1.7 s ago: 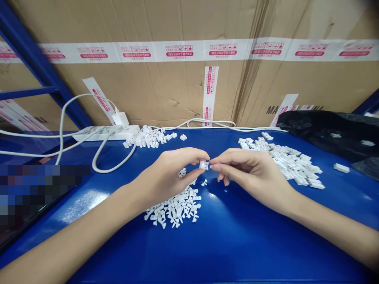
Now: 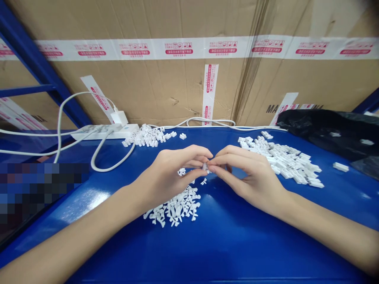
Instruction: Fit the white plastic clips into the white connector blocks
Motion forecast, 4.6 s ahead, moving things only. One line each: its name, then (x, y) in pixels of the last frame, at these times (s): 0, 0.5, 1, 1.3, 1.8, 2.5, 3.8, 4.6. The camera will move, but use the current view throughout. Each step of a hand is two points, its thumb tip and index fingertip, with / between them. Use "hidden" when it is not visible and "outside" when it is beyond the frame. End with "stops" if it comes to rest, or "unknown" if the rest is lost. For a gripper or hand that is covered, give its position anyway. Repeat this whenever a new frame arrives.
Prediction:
white connector block: (205, 166) (210, 166) (196, 153) (189, 147) (180, 138) hidden hidden hidden
left hand: (206, 171)/(214, 161) (207, 172)/(217, 164) (208, 174)/(223, 171) (210, 176)/(224, 174) (179, 143)/(180, 137) (163, 135)/(163, 137) (181, 145)/(181, 152) (184, 148)/(183, 155)
right hand: (214, 168)/(207, 169) (210, 172)/(200, 164) (209, 177)/(207, 176) (210, 180)/(208, 176) (210, 174)/(202, 170) (236, 145)/(232, 146) (204, 195)/(196, 189) (206, 186)/(205, 191)

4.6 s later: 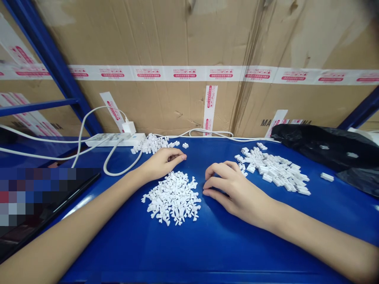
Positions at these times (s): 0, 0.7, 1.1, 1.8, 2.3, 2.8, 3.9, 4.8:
right hand: (207, 190)/(205, 195) (215, 175)/(207, 175) (212, 177)/(209, 180) (212, 176)/(208, 175) (212, 175)/(209, 178) (212, 177)/(209, 180) (218, 179)/(212, 182) (216, 181)/(212, 184)

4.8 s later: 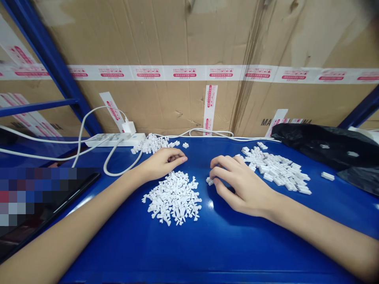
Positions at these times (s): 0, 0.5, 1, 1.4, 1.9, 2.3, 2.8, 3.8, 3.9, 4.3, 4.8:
small white plastic clip: hidden hidden hidden (197, 196) (201, 194) (209, 176) (212, 169) (211, 178) (210, 178) hidden hidden
right hand: (217, 180)/(212, 183) (217, 180)/(210, 180) (206, 199)/(200, 195) (204, 202)/(199, 202) (207, 197)/(206, 205) (215, 181)/(210, 179) (218, 171)/(209, 174) (216, 180)/(210, 184) (216, 180)/(210, 184) (215, 180)/(212, 185) (222, 180)/(214, 180)

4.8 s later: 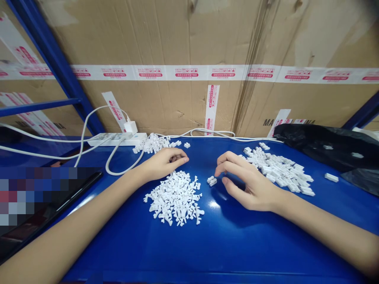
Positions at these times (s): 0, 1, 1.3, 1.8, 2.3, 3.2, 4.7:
white connector block: (212, 181) (211, 180) (211, 181) (211, 181) (216, 175) (222, 166) hidden
left hand: (190, 160)/(188, 163) (190, 160)/(188, 162) (190, 160)/(188, 163) (182, 149)/(183, 154) (184, 152)/(182, 158) (184, 155)/(183, 160) (161, 137)/(153, 142)
right hand: (224, 181)/(216, 181) (221, 185)/(213, 186) (222, 183)/(219, 183) (220, 188)/(217, 189) (223, 170)/(219, 171) (223, 169)/(220, 166) (208, 192)/(205, 198)

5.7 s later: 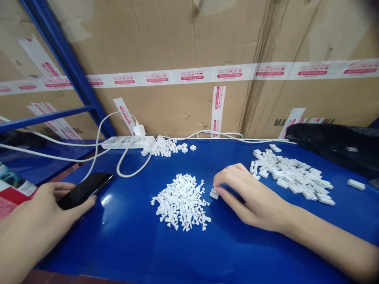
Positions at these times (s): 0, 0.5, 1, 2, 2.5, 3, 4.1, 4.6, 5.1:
white connector block: (214, 193) (214, 193) (214, 193) (214, 193) (214, 193) (214, 193) (214, 193) (227, 182) (226, 184)
black smartphone: hidden hidden (81, 205) (65, 214) (50, 223) stops
small white plastic clip: hidden hidden hidden (212, 187) (214, 184) (214, 186) (224, 184) stops
right hand: (220, 190)/(216, 193) (221, 190)/(214, 193) (223, 190)/(210, 191) (215, 187)/(206, 189) (216, 188)/(216, 194) (216, 189)/(212, 192) (233, 179)/(224, 178) (233, 180)/(227, 185) (233, 181)/(228, 189)

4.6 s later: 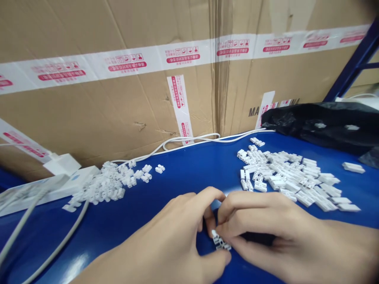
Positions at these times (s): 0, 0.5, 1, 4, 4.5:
left hand: (220, 250)/(223, 232) (227, 252)/(227, 233) (230, 258)/(225, 229) (226, 168)/(223, 174) (224, 168)/(223, 174)

